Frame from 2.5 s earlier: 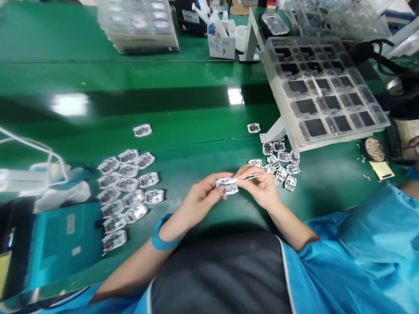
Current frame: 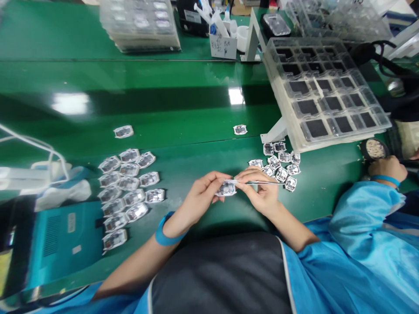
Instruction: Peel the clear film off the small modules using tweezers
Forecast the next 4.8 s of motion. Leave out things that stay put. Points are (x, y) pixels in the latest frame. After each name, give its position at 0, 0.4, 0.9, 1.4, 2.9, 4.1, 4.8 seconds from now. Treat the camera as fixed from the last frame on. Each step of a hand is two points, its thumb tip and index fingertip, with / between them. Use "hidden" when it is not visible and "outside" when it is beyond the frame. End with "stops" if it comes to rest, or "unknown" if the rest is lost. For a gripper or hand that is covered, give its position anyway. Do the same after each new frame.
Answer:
small white electronic module: (226, 188) (227, 189) (227, 190) (225, 190) (225, 181) hidden (170, 125)
small white electronic module: (240, 130) (240, 130) (240, 130) (240, 130) (240, 130) (214, 131) (233, 177)
metal tweezers: (259, 182) (256, 179) (256, 178) (256, 179) (256, 178) (238, 174) (258, 170)
left hand: (229, 177)/(231, 181) (232, 179)/(231, 183) (233, 179)/(229, 184) (231, 177)/(229, 184) (233, 186)/(232, 177) (216, 136)/(212, 128) (238, 187)/(235, 171)
right hand: (236, 184)/(237, 185) (236, 182)/(235, 182) (237, 182)/(237, 182) (236, 182)/(236, 182) (237, 180)/(237, 179) (227, 176)/(227, 173) (239, 172)/(240, 170)

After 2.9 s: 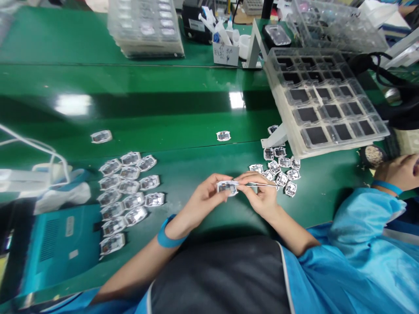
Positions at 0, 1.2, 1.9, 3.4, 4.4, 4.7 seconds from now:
small white electronic module: (227, 188) hidden (175, 132) stops
small white electronic module: (224, 136) (217, 134) (237, 184) (228, 185) stops
metal tweezers: (257, 184) (239, 179) (259, 176) stops
left hand: (234, 191)/(232, 182) (217, 141)/(213, 132) (239, 193)/(236, 175) (233, 183)/(228, 178) (236, 189)/(230, 180) (236, 190)/(231, 181)
right hand: (238, 185)/(238, 185) (228, 180)/(228, 177) (240, 177)/(241, 176) stops

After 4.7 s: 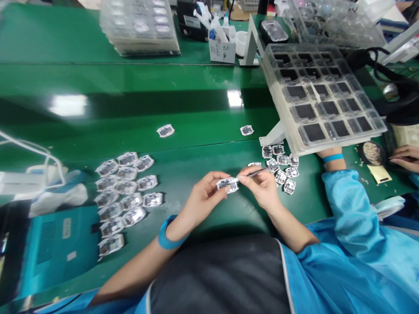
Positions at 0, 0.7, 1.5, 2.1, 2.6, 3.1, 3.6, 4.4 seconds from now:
left hand: (234, 189)/(229, 179) (233, 188)/(229, 178) (226, 179)/(231, 176) (229, 183)/(233, 180) (229, 186)/(232, 180) (232, 190)/(235, 180) (233, 191)/(236, 182) (225, 176)/(228, 177)

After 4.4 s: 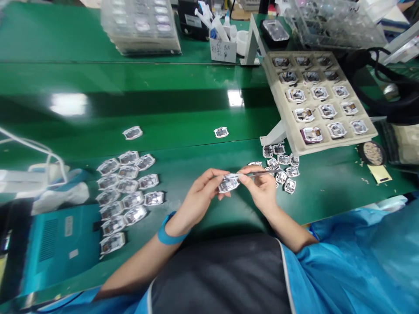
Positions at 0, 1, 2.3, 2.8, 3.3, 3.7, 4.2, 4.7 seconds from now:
small white electronic module: (228, 182) (228, 189) (226, 190) (229, 188) (226, 184) (221, 166) (217, 126) (207, 130)
small white electronic module: (221, 132) (221, 132) (221, 132) (221, 132) (221, 132) (221, 132) (221, 132) (178, 134)
metal tweezers: (257, 174) (262, 197) (256, 179) (257, 179) (256, 179) (250, 170) (247, 171) (251, 166)
left hand: (226, 175)/(229, 176) (230, 177)/(230, 183) (231, 178)/(229, 184) (232, 181)/(232, 181) (229, 178)/(230, 179) (230, 175)/(227, 167) (222, 134)/(217, 122) (199, 143)/(194, 135)
right hand: (239, 175)/(240, 174) (237, 188)/(236, 191) (238, 183)/(238, 182) (240, 181)/(239, 181) (236, 182)/(236, 180) (239, 171)/(239, 169) (239, 172)/(239, 171) (244, 168)/(245, 166)

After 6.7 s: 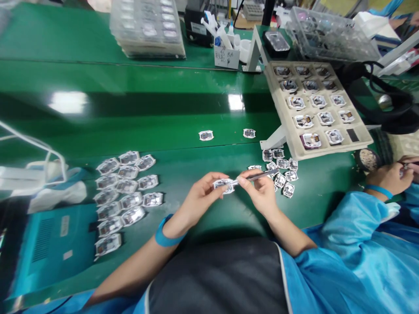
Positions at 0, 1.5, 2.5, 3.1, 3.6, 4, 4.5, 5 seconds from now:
small white electronic module: (225, 186) (228, 188) (227, 188) (232, 190) stops
right hand: (239, 179)/(239, 178) (237, 180)/(238, 180) (237, 184)/(236, 184) (236, 185)/(236, 186) (238, 182)/(239, 182) (237, 181)/(238, 181) (237, 182)/(238, 181) (238, 184)/(239, 184)

